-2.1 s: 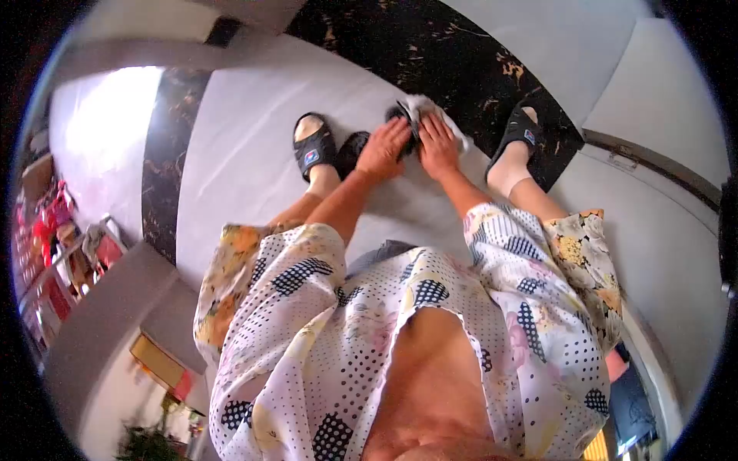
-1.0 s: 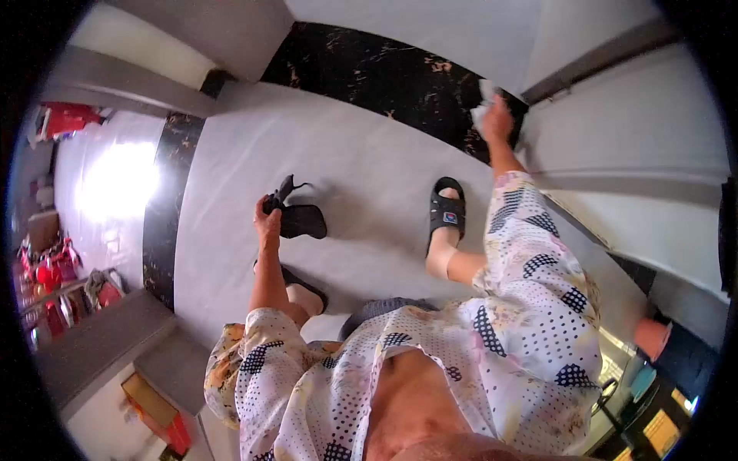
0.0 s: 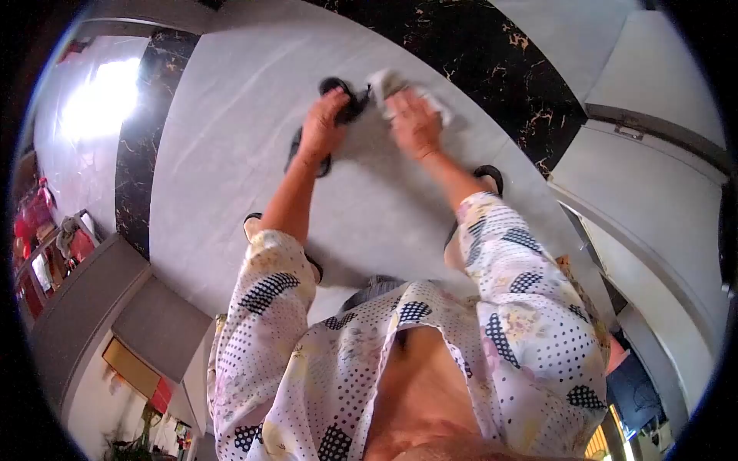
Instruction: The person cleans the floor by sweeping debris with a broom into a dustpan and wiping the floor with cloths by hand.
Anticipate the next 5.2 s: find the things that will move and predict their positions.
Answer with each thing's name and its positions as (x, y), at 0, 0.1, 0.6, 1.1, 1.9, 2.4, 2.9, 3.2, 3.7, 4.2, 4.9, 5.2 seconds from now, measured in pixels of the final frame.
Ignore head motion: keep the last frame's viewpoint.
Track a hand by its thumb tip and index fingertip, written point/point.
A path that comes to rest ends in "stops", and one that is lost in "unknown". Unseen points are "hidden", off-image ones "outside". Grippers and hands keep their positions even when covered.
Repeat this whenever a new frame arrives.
dark gray cloth: (340, 101) (352, 122) (356, 185) (332, 194) (312, 194) (321, 179) (324, 185) (330, 181) (316, 188) (320, 183) (276, 171) (257, 193)
light gray cloth: (400, 93) (387, 122) (408, 125) (511, 122) (554, 103) (439, 125) (525, 83) (452, 112) (477, 97) (410, 127) (378, 49) (458, 39)
left hand: (337, 123)/(346, 99) (352, 150)/(360, 126) (347, 186)/(352, 164) (322, 196)/(314, 178) (310, 203)/(300, 184) (319, 189)/(310, 169) (329, 195)/(313, 176) (332, 192)/(323, 172) (314, 198)/(306, 180) (317, 190)/(309, 174) (271, 178)/(257, 168) (249, 195)/(234, 187)
right hand: (401, 118)/(396, 101) (381, 147)/(375, 130) (427, 118)/(423, 114) (490, 124)/(501, 121) (537, 115)/(550, 109) (426, 145)/(431, 133) (523, 99)/(524, 84) (443, 126)/(438, 118) (489, 122)/(486, 106) (413, 155)/(406, 140) (394, 51)/(389, 37) (463, 42)/(466, 31)

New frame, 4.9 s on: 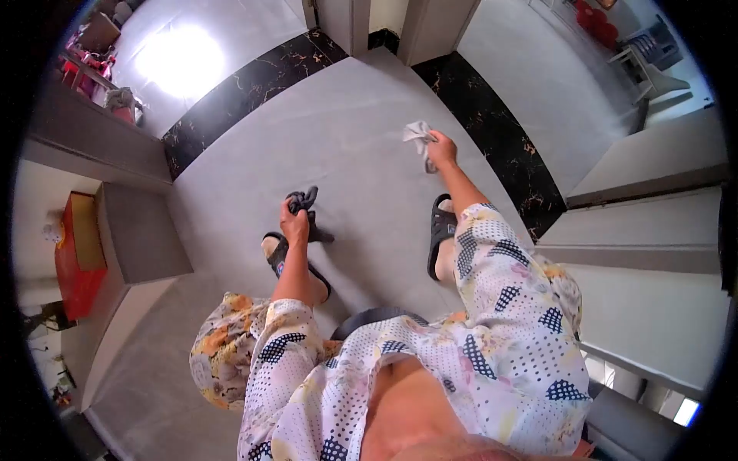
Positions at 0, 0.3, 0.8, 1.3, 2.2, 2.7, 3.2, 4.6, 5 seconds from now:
dark gray cloth: (304, 207) (280, 220) (266, 237) (319, 295) (327, 286) (319, 287) (323, 289) (327, 292) (329, 288)
light gray cloth: (420, 138) (485, 144) (495, 138) (451, 77) (358, 167) (449, 131) (397, 296) (423, 208) (484, 141)
left hand: (298, 210)/(291, 198) (273, 218)/(265, 204) (271, 242)/(253, 228) (330, 310)/(311, 298) (333, 296)/(315, 282) (328, 297)/(311, 283) (330, 299)/(313, 285) (336, 301)/(319, 286) (336, 300)/(320, 285)
right hand: (431, 143)/(430, 131) (488, 146)/(492, 139) (481, 149)/(495, 142) (433, 101)/(452, 79) (369, 174)/(362, 173) (453, 129)/(445, 119) (405, 280)/(394, 278) (440, 205)/(428, 199) (483, 136)/(486, 121)

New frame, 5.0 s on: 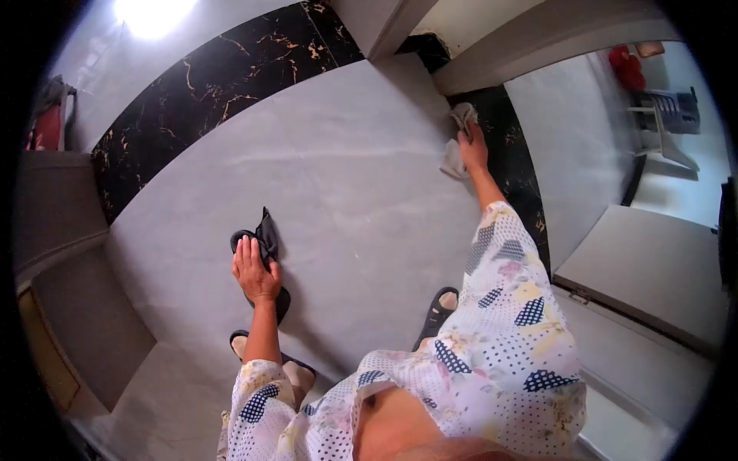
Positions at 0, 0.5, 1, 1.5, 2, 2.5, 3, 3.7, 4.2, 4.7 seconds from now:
dark gray cloth: (263, 244) (261, 244) (258, 244) (259, 247) (163, 258) (176, 159) (339, 198) (322, 198) (306, 213) (265, 198)
light gray cloth: (459, 138) (422, 75) (366, 72) (298, 247) (357, 170) (365, 164) (370, 184) (347, 188) (335, 192) (421, 183)
left hand: (267, 260)/(254, 238) (268, 260)/(254, 236) (268, 261)/(251, 237) (266, 262)/(250, 241) (146, 252)/(137, 242) (187, 167)/(173, 152) (336, 224)/(345, 202) (321, 228)/(330, 210) (303, 206)/(304, 189) (257, 193)/(253, 178)
right hand: (460, 133)/(467, 121) (414, 90)/(419, 77) (353, 86)/(353, 71) (321, 236)/(304, 237) (361, 195)/(353, 173) (364, 192)/(359, 169) (367, 207)/(362, 194) (350, 209)/(342, 200) (350, 189)/(342, 181) (435, 174)/(433, 164)

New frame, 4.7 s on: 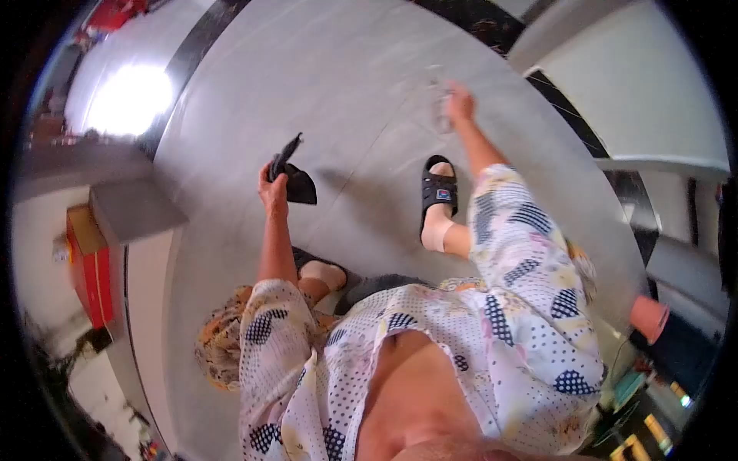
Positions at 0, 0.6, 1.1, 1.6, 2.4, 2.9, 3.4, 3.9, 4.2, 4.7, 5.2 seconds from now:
dark gray cloth: (291, 175) (237, 217) (329, 180) (179, 190) (186, 159) (308, 230) (223, 197) (236, 233) (238, 241) (241, 255) (245, 270)
light gray cloth: (441, 104) (532, 94) (341, 155) (309, 61) (295, 63) (331, 202) (236, 76) (443, 49) (519, 205) (476, 92) (341, 95)
left hand: (281, 175)/(271, 162) (247, 215)/(228, 208) (334, 196)/(334, 176) (176, 198)/(164, 188) (201, 178)/(190, 161) (328, 250)/(323, 235) (221, 199)/(215, 186) (228, 226)/(220, 217) (229, 252)/(222, 242) (226, 293)/(218, 279) (246, 289)/(238, 274)
right hand: (452, 91)/(446, 81) (517, 108)/(524, 95) (363, 155)/(347, 151) (324, 84)/(313, 64) (315, 88)/(298, 74) (353, 217)/(332, 214) (259, 63)/(244, 66) (462, 45)/(458, 35) (522, 199)/(529, 196) (462, 114)/(470, 101) (375, 92)/(357, 77)

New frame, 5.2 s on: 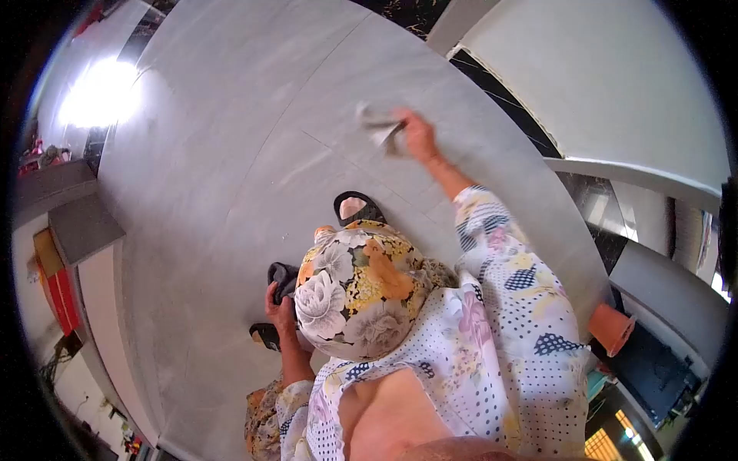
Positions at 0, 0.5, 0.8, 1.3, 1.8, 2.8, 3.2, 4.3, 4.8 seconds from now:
dark gray cloth: (283, 280) (292, 282) (299, 277) (294, 284) (291, 283) (283, 288) (339, 259) (201, 344) (118, 235)
light gray cloth: (382, 127) (366, 97) (294, 194) (393, 117) (399, 51) (373, 129) (464, 161) (252, 81) (244, 87)
left hand: (284, 298)/(276, 284) (293, 302)/(284, 289) (296, 292)/(286, 278) (292, 296)/(285, 283) (292, 298)/(283, 284) (281, 298)/(279, 283) (340, 279)/(346, 266) (206, 339)/(196, 346) (127, 235)/(117, 236)
right hand: (410, 125)/(397, 112) (381, 113)/(373, 101) (311, 182)/(295, 180) (405, 129)/(401, 109) (410, 65)/(406, 55) (395, 149)/(383, 128) (450, 182)/(449, 168) (274, 98)/(262, 80) (267, 111)/(249, 91)

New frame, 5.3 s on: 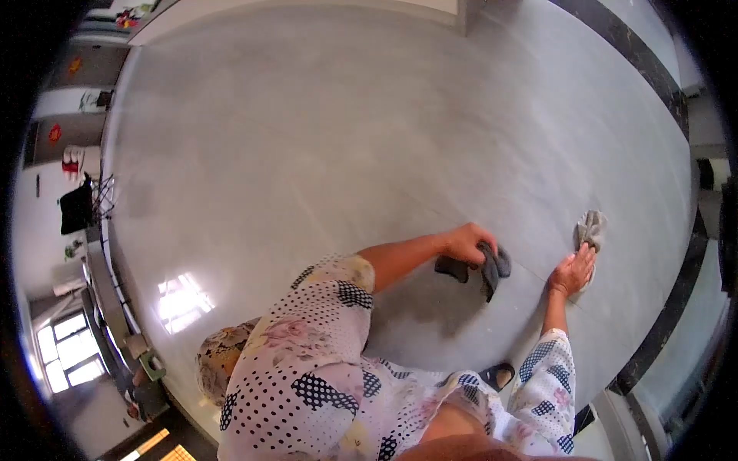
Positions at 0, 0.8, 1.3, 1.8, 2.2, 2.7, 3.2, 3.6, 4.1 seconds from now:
dark gray cloth: (484, 263) (381, 51) (570, 218) (463, 101) (572, 213) (532, 246) (528, 237) (555, 213) (503, 128)
light gray cloth: (589, 234) (591, 232) (591, 237) (593, 237) (591, 242) (546, 253) (552, 241) (603, 241) (588, 340)
left hand: (476, 255)/(490, 247) (390, 63)/(385, 47) (551, 232)/(564, 228) (470, 111)/(472, 90) (558, 221)/(576, 214) (514, 264)/(528, 262) (519, 246)/(529, 243) (562, 204)/(567, 199) (507, 123)/(509, 115)
right hand: (574, 256)/(587, 242) (574, 256)/(588, 242) (574, 256)/(589, 245) (575, 257)/(589, 247) (577, 256)/(588, 245) (535, 272)/(543, 259) (545, 256)/(548, 243) (603, 259)/(607, 251) (580, 354)/(586, 353)

